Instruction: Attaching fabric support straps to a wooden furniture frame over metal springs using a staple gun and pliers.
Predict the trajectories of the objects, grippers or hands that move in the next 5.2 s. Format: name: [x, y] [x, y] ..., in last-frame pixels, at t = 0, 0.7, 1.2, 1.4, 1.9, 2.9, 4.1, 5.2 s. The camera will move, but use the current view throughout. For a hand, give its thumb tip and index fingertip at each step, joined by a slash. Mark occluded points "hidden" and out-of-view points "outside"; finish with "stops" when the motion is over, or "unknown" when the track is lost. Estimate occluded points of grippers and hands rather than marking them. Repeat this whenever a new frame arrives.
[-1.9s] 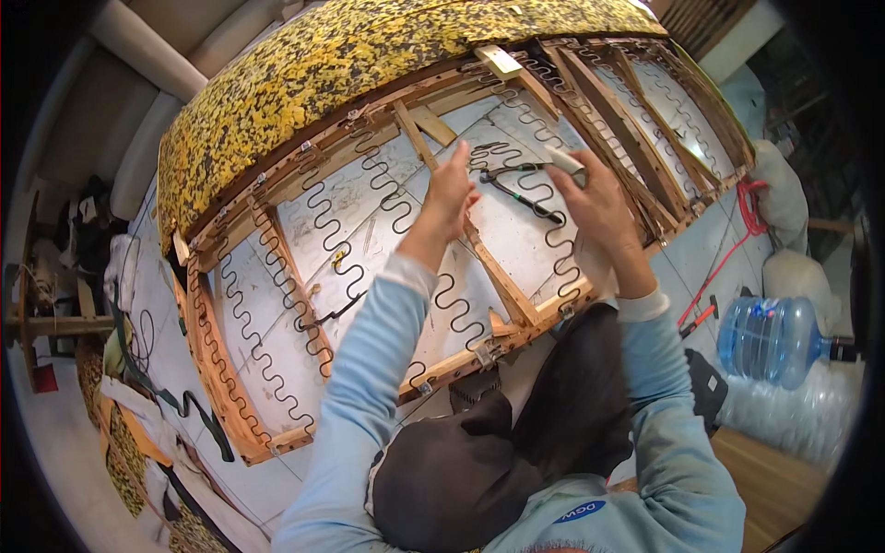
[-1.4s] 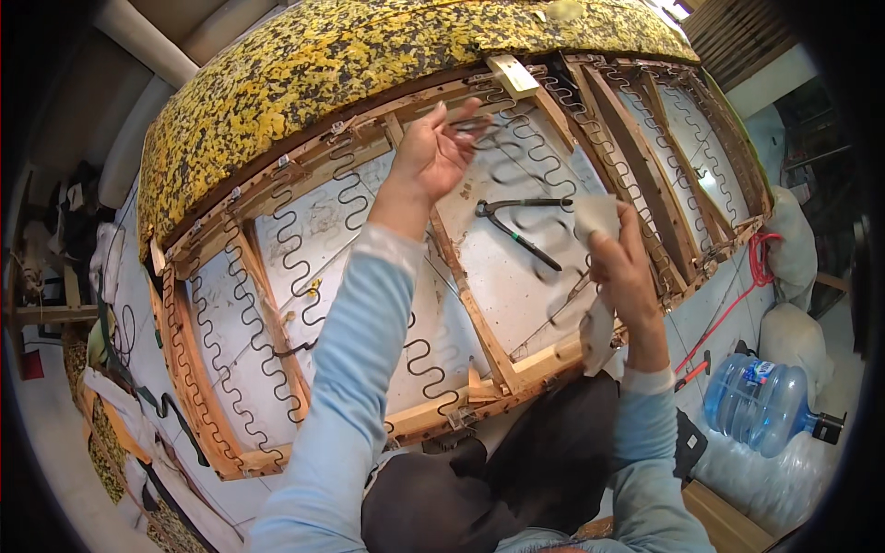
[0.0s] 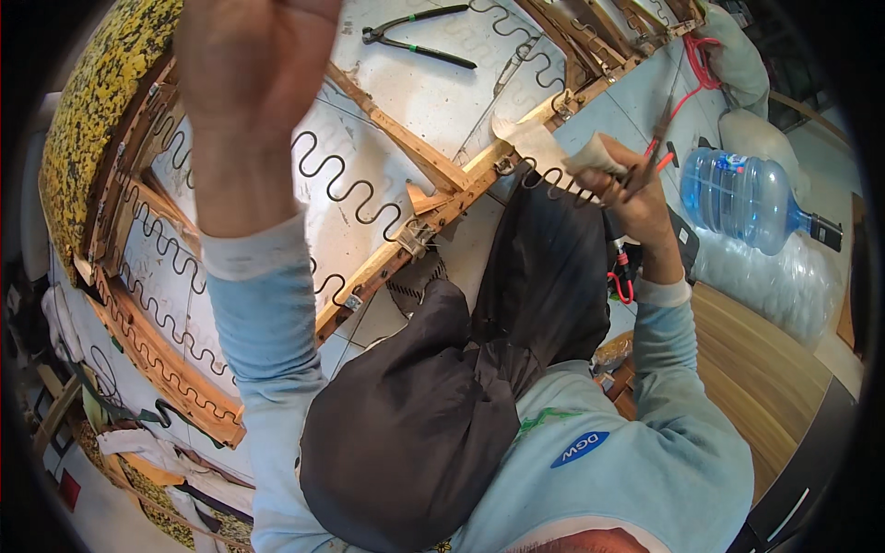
beige fabric strap: [553, 149] [440, 9] outside [415, 28] outside outside outside outside
zigzag metal spring: [570, 182] outside outside outside outside [508, 2] outside [376, 20]
right hand: [588, 178]/[578, 166] outside outside outside outside outside outside outside

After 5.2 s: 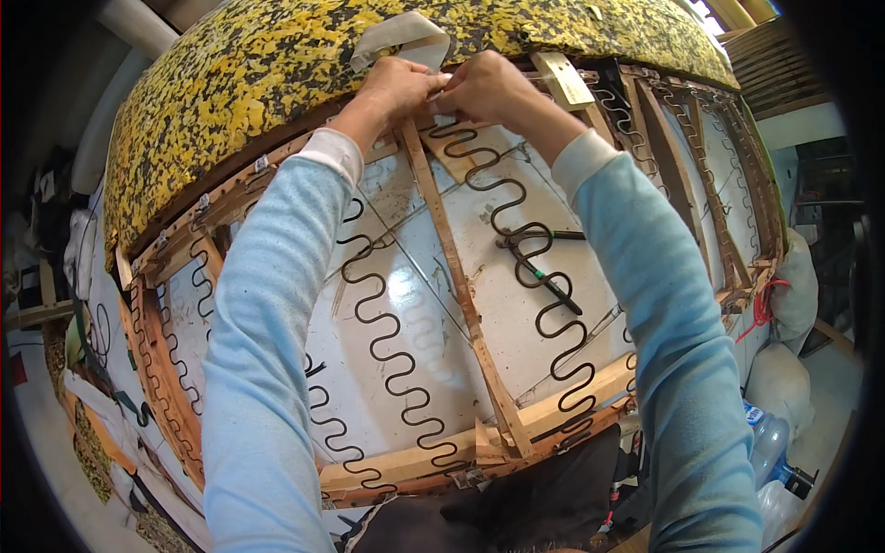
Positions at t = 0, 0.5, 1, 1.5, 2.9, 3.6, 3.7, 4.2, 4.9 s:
beige fabric strap: [408, 35] [403, 24] [410, 34] [428, 61] [441, 55] [411, 71] [411, 69] [479, 120] [482, 163]
zigzag metal spring: [526, 242] [512, 229] [501, 236] [501, 242] [467, 282] [485, 274] [487, 275] [540, 311] [486, 340]
left hand: [447, 79]/[439, 88] [439, 45]/[432, 48] [441, 65]/[438, 62] [426, 88]/[421, 74] [449, 96]/[429, 95] [439, 101]/[405, 85] [439, 102]/[408, 86] [458, 86]/[405, 94] [424, 174]/[454, 190]
right hand: [437, 108]/[462, 105] [423, 68]/[437, 60] [426, 80]/[438, 67] [441, 66]/[448, 59] [594, 300]/[587, 279] [538, 307]/[521, 298] [540, 310]/[524, 299] [548, 328]/[531, 313] [553, 240]/[538, 246]

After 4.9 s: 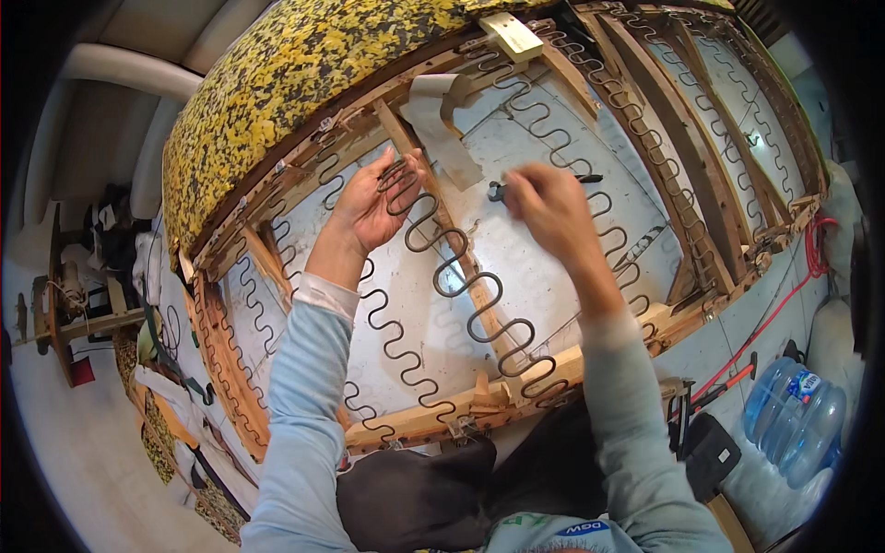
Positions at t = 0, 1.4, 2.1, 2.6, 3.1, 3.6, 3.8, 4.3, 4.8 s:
beige fabric strap: [436, 124] [331, 271] [340, 303] [324, 278] [356, 221] [322, 190] [294, 134] [265, 63] [228, 74]
zigzag metal spring: [470, 283] [540, 432] [521, 435] [510, 437] [512, 390] [533, 367] [526, 342] [542, 288] [517, 283]
left hand: [387, 145]/[416, 153] [356, 398]/[458, 316] [375, 381]/[455, 293] [365, 381]/[322, 235] [365, 349]/[363, 249] [295, 276]/[343, 225] [236, 194]/[282, 177] [229, 100]/[267, 76] [231, 85]/[258, 76]
right hand: [509, 176]/[503, 187] [359, 292]/[305, 273] [356, 333]/[295, 287] [354, 331]/[280, 236] [409, 216]/[389, 201] [277, 188]/[275, 160] [231, 140]/[237, 100] [205, 42]/[216, 26] [176, 65]/[177, 56]

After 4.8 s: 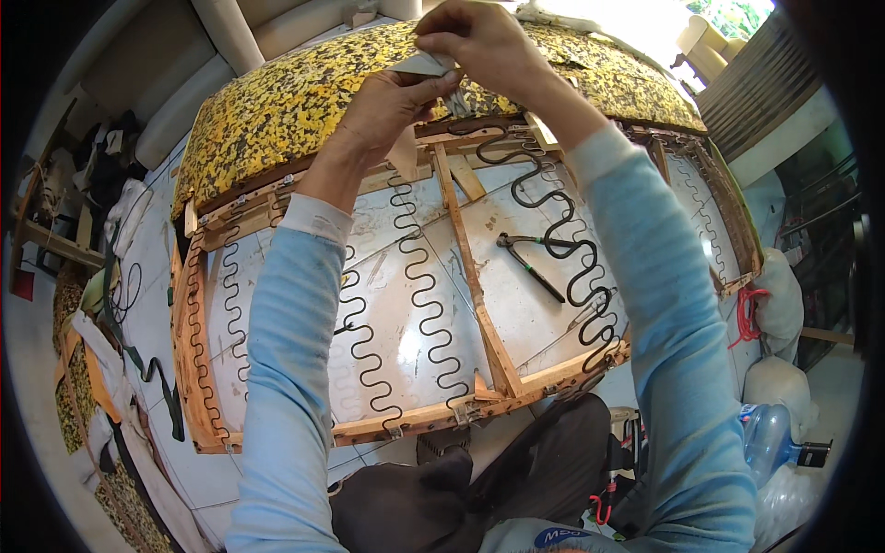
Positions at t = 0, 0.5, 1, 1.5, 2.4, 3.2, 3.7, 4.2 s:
beige fabric strap: [422, 66] [444, 91] [441, 108] [430, 109] hidden [431, 100] [411, 89] [442, 104]
zigzag metal spring: [574, 249] [549, 277] [502, 261] [497, 259] [473, 293] [479, 257] [365, 276] hidden
left hand: [455, 78]/[457, 83] [465, 105]/[455, 104] [470, 129]/[454, 124] [465, 128]/[450, 132] [462, 123]/[462, 128] [451, 122]/[441, 113] [420, 106]/[420, 105] [454, 128]/[452, 125]
right hand: [431, 37]/[428, 31] [526, 200]/[521, 182] [473, 177]/[487, 163] [472, 175]/[486, 158] [533, 319]/[547, 291] [521, 300]/[536, 263] [625, 443]/[629, 436] [604, 455]/[627, 441]

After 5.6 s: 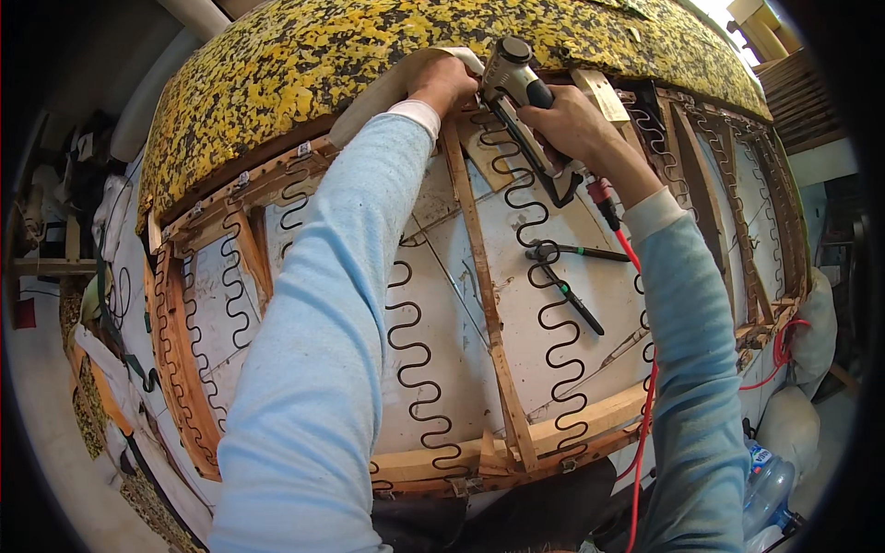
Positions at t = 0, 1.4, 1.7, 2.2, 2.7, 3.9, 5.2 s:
beige fabric strap: [394, 76] [407, 66] [401, 66] [408, 67] [428, 52] [441, 47] [407, 65]
zigzag metal spring: [542, 270] [532, 275] [529, 272] [525, 274] [515, 290] [503, 299] [538, 275]
pneumatic staple gun with red hose: [526, 104] [525, 207] [525, 207] [525, 207] [540, 196] [568, 173] [533, 98]
left hand: [472, 86]/[459, 80] [471, 86]/[453, 80] [482, 77]/[462, 71] [471, 81]/[463, 71] [469, 80]/[474, 69] [468, 71]/[460, 62] [472, 85]/[467, 76]
right hand: [525, 112]/[535, 122] [478, 110]/[474, 127] [484, 107]/[479, 121] [494, 105]/[485, 122] [519, 227]/[550, 206] [556, 191]/[559, 187] [536, 108]/[548, 125]

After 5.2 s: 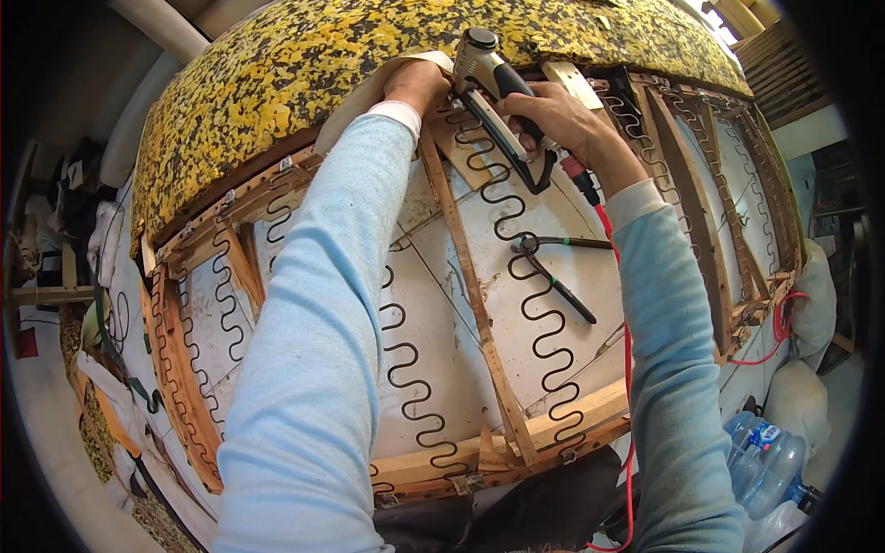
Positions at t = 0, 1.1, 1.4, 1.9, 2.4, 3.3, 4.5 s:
right hand: [504, 104]/[518, 120] [506, 120]/[514, 128] [496, 126]/[511, 135] [496, 126]/[500, 127] [502, 120]/[510, 128] [491, 127]/[504, 135] [501, 133]/[505, 139]

